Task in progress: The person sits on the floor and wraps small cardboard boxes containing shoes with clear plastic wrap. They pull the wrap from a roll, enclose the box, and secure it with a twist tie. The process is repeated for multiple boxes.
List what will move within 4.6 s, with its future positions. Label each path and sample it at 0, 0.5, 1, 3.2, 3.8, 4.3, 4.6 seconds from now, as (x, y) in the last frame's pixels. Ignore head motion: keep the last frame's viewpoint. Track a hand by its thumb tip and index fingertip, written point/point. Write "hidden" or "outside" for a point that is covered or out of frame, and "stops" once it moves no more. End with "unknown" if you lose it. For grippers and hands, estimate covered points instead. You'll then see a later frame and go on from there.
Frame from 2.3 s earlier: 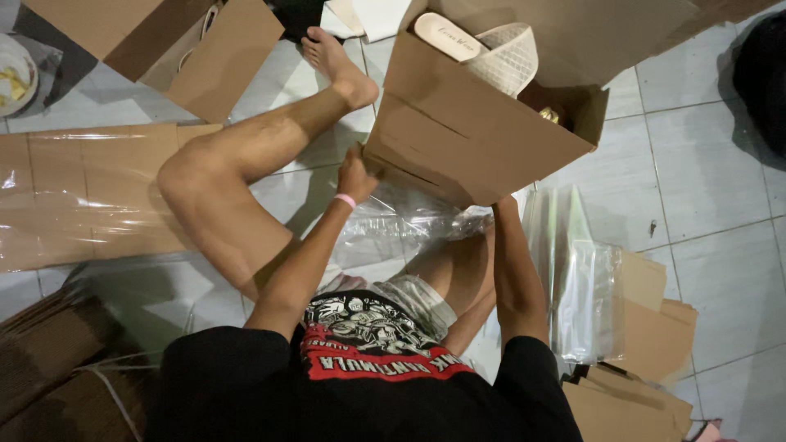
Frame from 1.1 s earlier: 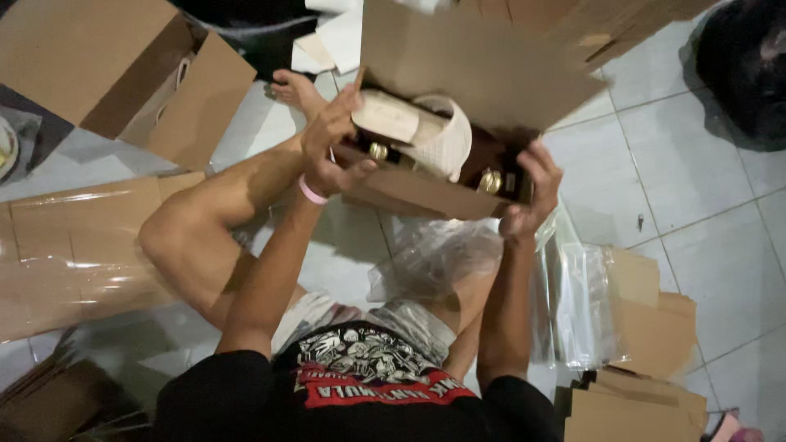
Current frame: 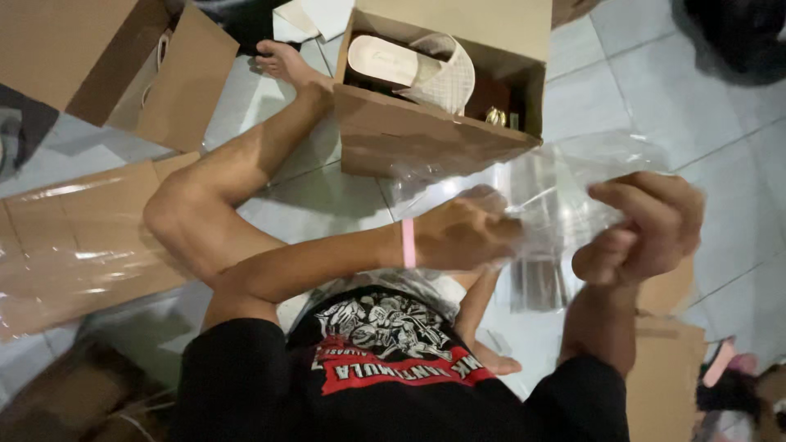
clear plastic bag: (534, 196) (410, 164) (425, 131) (457, 59) (477, 70) (456, 67) (440, 58)
left hand: (511, 241)/(511, 204) (343, 29)/(332, 40) (336, 26)/(333, 40) unknown
right hand: (602, 221)/(600, 186) (562, 103)/(563, 127) (528, 65)/(516, 96) (498, 114)/(491, 110) (481, 159)/(471, 157) (491, 114)/(493, 95) (570, 94)/(598, 73)

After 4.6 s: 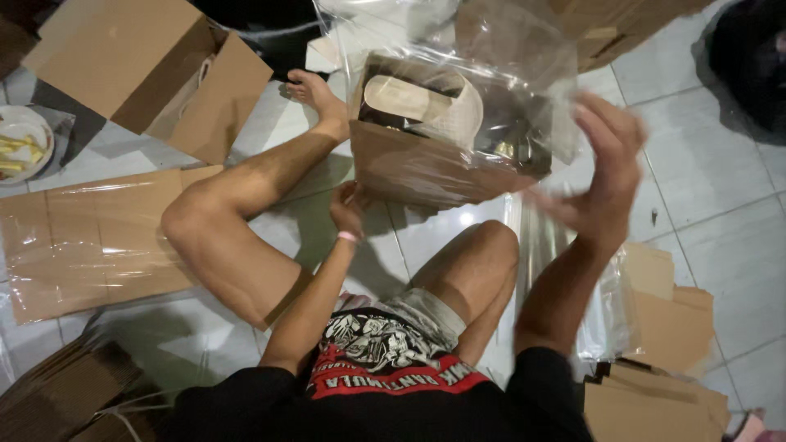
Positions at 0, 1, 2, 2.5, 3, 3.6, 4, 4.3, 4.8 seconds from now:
stack of cardboard shoe boxes with sandals: (445, 135) (445, 135) (445, 135) (445, 135) (439, 141) (425, 121) (406, 147) (387, 187) (390, 180)
clear plastic bag: (461, 92) (494, 97) (461, 117) (457, 126) (447, 139) (426, 136) (406, 171) (421, 189) (418, 178)
left hand: (362, 176)/(354, 172) (348, 180)/(360, 180) (340, 176)/(339, 164) (349, 142)/(359, 143) (348, 166)/(336, 167) (380, 212)/(346, 191) (329, 169)/(334, 143) (389, 99)/(402, 62) (372, 196)/(384, 189)
right hand: (579, 132)/(607, 113) (677, 37)/(653, 58) (552, 137)/(573, 124) (486, 155)/(463, 145) (479, 155)/(462, 147) (420, 221)/(455, 199) (480, 217)/(476, 204) (504, 185)/(493, 219) (470, 127)/(462, 130)

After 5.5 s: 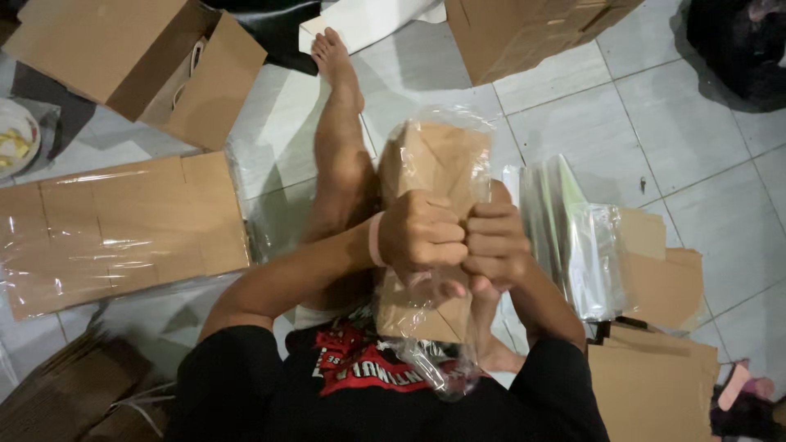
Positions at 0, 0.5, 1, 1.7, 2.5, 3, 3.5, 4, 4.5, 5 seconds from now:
stack of cardboard shoe boxes with sandals: (432, 227) (471, 236) (494, 214) (477, 216) (457, 206) (460, 187) (463, 190) (460, 198) (465, 201) (456, 203)
clear plastic bag: (436, 233) (467, 241) (481, 215) (469, 220) (456, 211) (455, 192) (462, 192) (463, 200) (468, 208) (457, 211)
left hand: (468, 285)/(439, 254) (498, 290)/(495, 252) (509, 343)/(480, 261) (519, 175)/(470, 180) (453, 207)/(463, 172) (445, 209)/(447, 196) (448, 205)/(454, 184) (465, 217)/(468, 207) (479, 219)/(472, 201) (454, 193)/(457, 186)
right hand: (468, 273)/(468, 260) (525, 288)/(498, 284) (488, 227)/(492, 228) (438, 230)/(449, 209) (459, 237)/(454, 224) (467, 184)/(465, 180) (464, 185)/(469, 172) (477, 226)/(485, 219) (492, 196)/(482, 216) (485, 230)/(473, 241)

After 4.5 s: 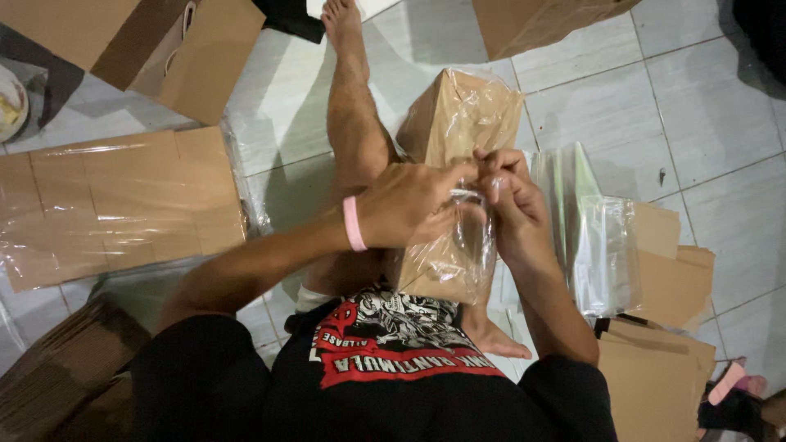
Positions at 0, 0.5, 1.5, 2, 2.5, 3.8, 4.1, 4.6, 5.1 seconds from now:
stack of cardboard shoe boxes with sandals: (454, 184) (445, 184) (344, 202) (335, 190) (342, 197) (217, 177) (63, 232) (31, 216) (164, 147)
clear plastic bag: (461, 190) (449, 191) (347, 202) (337, 190) (345, 199) (201, 170) (37, 234) (31, 216) (164, 147)
left hand: (472, 205)/(465, 183) (447, 172)/(451, 164) (373, 209)/(371, 201) (372, 207)/(365, 198) (383, 220)/(383, 209) (178, 199)/(116, 154) outside (106, 230)/(43, 201) (448, 196)/(453, 181)
right hand: (489, 178)/(477, 201) (480, 216)/(466, 226) (405, 193)/(404, 175) (389, 202)/(382, 180) (406, 227)/(408, 207) (358, 180)/(360, 193) (315, 194)/(323, 192) (469, 198)/(503, 187) (557, 195)/(556, 197)

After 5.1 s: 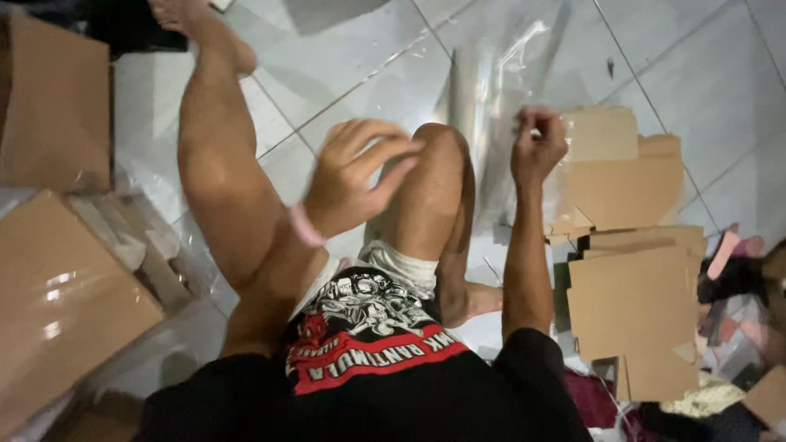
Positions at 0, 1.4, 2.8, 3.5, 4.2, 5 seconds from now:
clear plastic bag: (522, 80) (589, 119) (549, 53) (599, 205) (505, 119) (344, 105)
pile of clear plastic bags: (504, 147) (504, 147) (504, 147) (504, 147) (611, 270) (631, 247)
left hand: (409, 162)/(408, 146) (424, 17)/(419, 12) (366, 79)/(389, 65) (470, 142)/(475, 136) (432, 15)/(431, 15) (394, 30)/outside
right hand: (525, 114)/(525, 115) (742, 220)/(748, 217) (561, 138)/(567, 130) (460, 151)/(460, 140) (655, 369)/(662, 400) (387, 185)/(380, 191)

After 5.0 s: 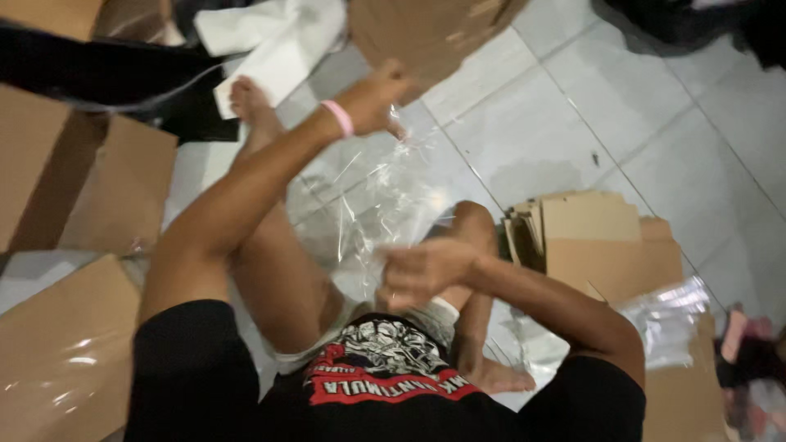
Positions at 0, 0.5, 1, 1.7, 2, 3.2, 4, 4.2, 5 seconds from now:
stack of cardboard shoe boxes with sandals: (430, 37) (430, 37) (430, 37) (433, 3) (438, 12) (421, 143) (416, 135) (410, 140) (408, 142)
clear plastic bag: (375, 203) (369, 161) (398, 242) stops
left hand: (407, 136)/(421, 90) (319, 161)/(313, 147) (375, 65)/(378, 41) outside outside (339, 187)/(321, 164) (335, 135)/(322, 90) (339, 140)/(323, 123) (377, 59)/(338, 62)
right hand: (396, 260)/(390, 265) (445, 200)/(447, 195) (433, 122)/(429, 104) (400, 54)/(454, 31) (400, 70)/(445, 50) (446, 210)/(449, 207) (483, 173)/(516, 121) (479, 169)/(490, 133) (488, 165)/(491, 158)

